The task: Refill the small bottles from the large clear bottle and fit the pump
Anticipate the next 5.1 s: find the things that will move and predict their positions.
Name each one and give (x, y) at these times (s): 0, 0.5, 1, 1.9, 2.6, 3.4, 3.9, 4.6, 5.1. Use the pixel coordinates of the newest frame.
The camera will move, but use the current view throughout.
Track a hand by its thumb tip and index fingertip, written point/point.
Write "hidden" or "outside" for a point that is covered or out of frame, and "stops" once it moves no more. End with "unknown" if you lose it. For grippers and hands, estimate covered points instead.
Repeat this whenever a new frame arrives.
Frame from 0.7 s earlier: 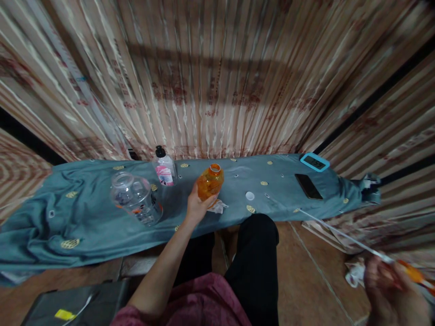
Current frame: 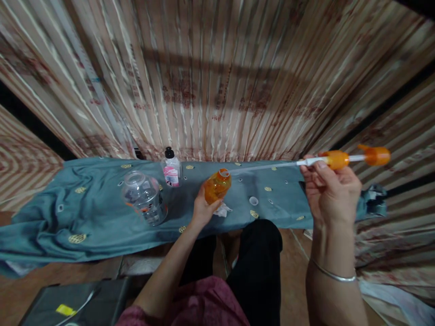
orange pump with tube: (337, 160) (228, 167) (224, 170) (221, 171) stops
right hand: (315, 161)/(320, 157) (219, 171)/(225, 167) (219, 177)/(219, 167) (213, 179)/(222, 170) (215, 178)/(218, 170) (213, 181)/(219, 166) (216, 182)/(217, 170) (211, 179)/(221, 169) (213, 175)/(219, 171)

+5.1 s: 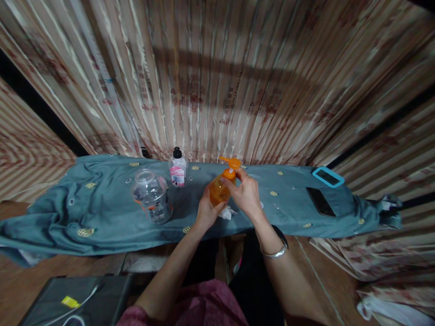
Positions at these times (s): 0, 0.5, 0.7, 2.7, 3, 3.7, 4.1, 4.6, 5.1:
orange translucent bottle: (220, 190) (219, 190) (220, 191) hidden (224, 195) (225, 198) (221, 210) (225, 198) (228, 199)
orange pump with tube: (230, 173) (230, 173) (231, 173) hidden (235, 171) (236, 178) (241, 170) (239, 175) (241, 176)
white tissue: (226, 213) (226, 213) (226, 213) (242, 187) (242, 181) (248, 192) (226, 189) (243, 193) (242, 190)
right hand: (221, 176)/(227, 173) (221, 176)/(228, 172) (221, 176)/(226, 173) (234, 182)/(232, 173) (231, 184)/(235, 169) (250, 196)/(248, 184) (241, 187)/(237, 182) (238, 205)/(248, 189) (231, 192)/(256, 179)

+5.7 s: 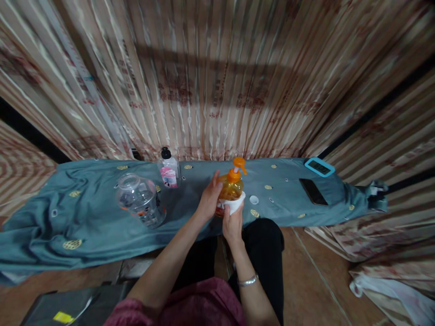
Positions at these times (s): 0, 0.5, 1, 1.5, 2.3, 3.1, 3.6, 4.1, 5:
orange translucent bottle: (229, 193) (227, 192) (227, 191) (227, 194) (231, 189) (256, 160) stops
orange pump with tube: (235, 174) (234, 177) (233, 174) (235, 174) (241, 166) (266, 140) (269, 145) stops
white tissue: (235, 204) (235, 190) (232, 215) (215, 229) (197, 205) (199, 197) (196, 199) (204, 227) (202, 238)
left hand: (221, 180)/(222, 172) (222, 187)/(219, 177) (222, 193)/(212, 175) (214, 229)/(215, 228) (197, 208)/(194, 212) (193, 205)/(192, 210) (193, 207)/(189, 207) (207, 215)/(206, 223) (201, 231)/(199, 227)
right hand: (225, 205)/(240, 192) (223, 192)/(245, 178) (224, 213)/(233, 202) (216, 240)/(228, 217) (219, 192)/(241, 182) (253, 158)/(263, 155) (253, 162)/(269, 154) (211, 223)/(212, 203) (212, 222)/(211, 234)

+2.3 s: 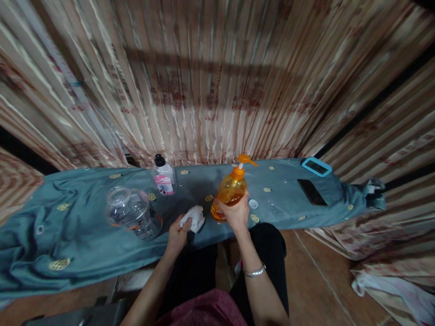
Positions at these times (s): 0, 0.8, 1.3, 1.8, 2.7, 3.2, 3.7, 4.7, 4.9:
orange translucent bottle: (230, 195) (254, 162) (255, 165) stops
orange pump with tube: (239, 171) (263, 142) (266, 147) stops
white tissue: (193, 218) (196, 206) (192, 210) (202, 242) (200, 254) (200, 229) (197, 218) stops
left hand: (194, 217)/(192, 221) (190, 213)/(190, 218) (190, 215)/(187, 215) (205, 225)/(205, 232) (200, 242)/(198, 237) (189, 231)/(180, 216) (159, 260)/(157, 247) (156, 220)/(130, 212) (154, 219)/(132, 213)
right hand: (217, 199)/(240, 186) (250, 160)/(260, 157) (251, 165)/(266, 156) (209, 233)/(210, 210) (211, 231)/(210, 243) (209, 209)/(211, 207) (205, 206)/(206, 197) (200, 216)/(199, 210) (201, 208)/(200, 199)

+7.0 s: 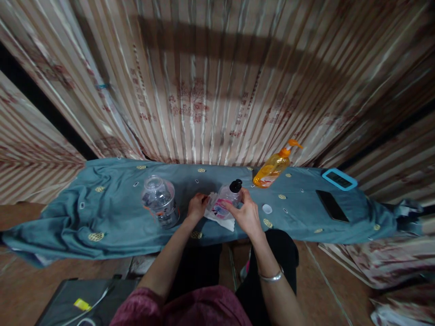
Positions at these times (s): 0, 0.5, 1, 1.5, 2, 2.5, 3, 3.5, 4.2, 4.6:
white tissue: (217, 214) (228, 221) stops
black bottle cap: (236, 186) (232, 187) (227, 187) (228, 186) (228, 187) (230, 187) (229, 187) (229, 185) (230, 187) (245, 193)
left hand: (207, 198)/(210, 198) (228, 208)/(218, 185) (229, 207)/(220, 193) (228, 207)/(219, 192) (229, 206)/(220, 193) (229, 206)/(220, 194) (229, 207)/(220, 194) (230, 207)/(221, 194) (229, 208)/(221, 194) (230, 210)/(216, 187)
right hand: (222, 202)/(234, 189) (223, 196)/(238, 178) (220, 190)/(221, 188) (223, 191)/(225, 181) (222, 188)/(230, 180) (222, 190)/(227, 184) (224, 192)/(226, 181) (223, 190)/(225, 180) (226, 191)/(227, 179) (241, 190)/(243, 190)

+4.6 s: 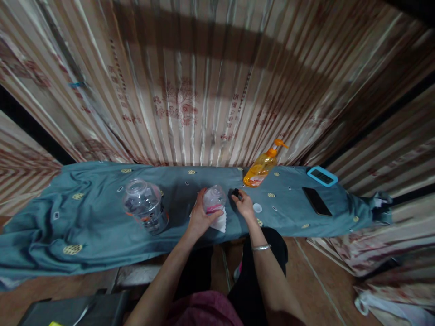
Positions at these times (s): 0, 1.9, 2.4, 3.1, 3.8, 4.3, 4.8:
small bottle with pink label: (213, 201) (215, 205) (215, 200) (223, 204) (225, 205) (224, 204) (221, 204)
black bottle cap: (236, 194) (237, 203) hidden hidden hidden hidden hidden
large clear bottle: (146, 206) (238, 275) (256, 242) (262, 240) (271, 251) (273, 253) (276, 256)
left hand: (221, 212)/(207, 189) (241, 321)/(230, 231) (223, 211)/(206, 179) (227, 214)/(218, 187) (228, 216)/(221, 192) (226, 215)/(221, 197) (225, 214)/(219, 196)
right hand: (232, 191)/(234, 191) (266, 297)/(246, 280) (279, 265)/(266, 253) (290, 266)/(279, 259) (299, 286)/(294, 266) unknown

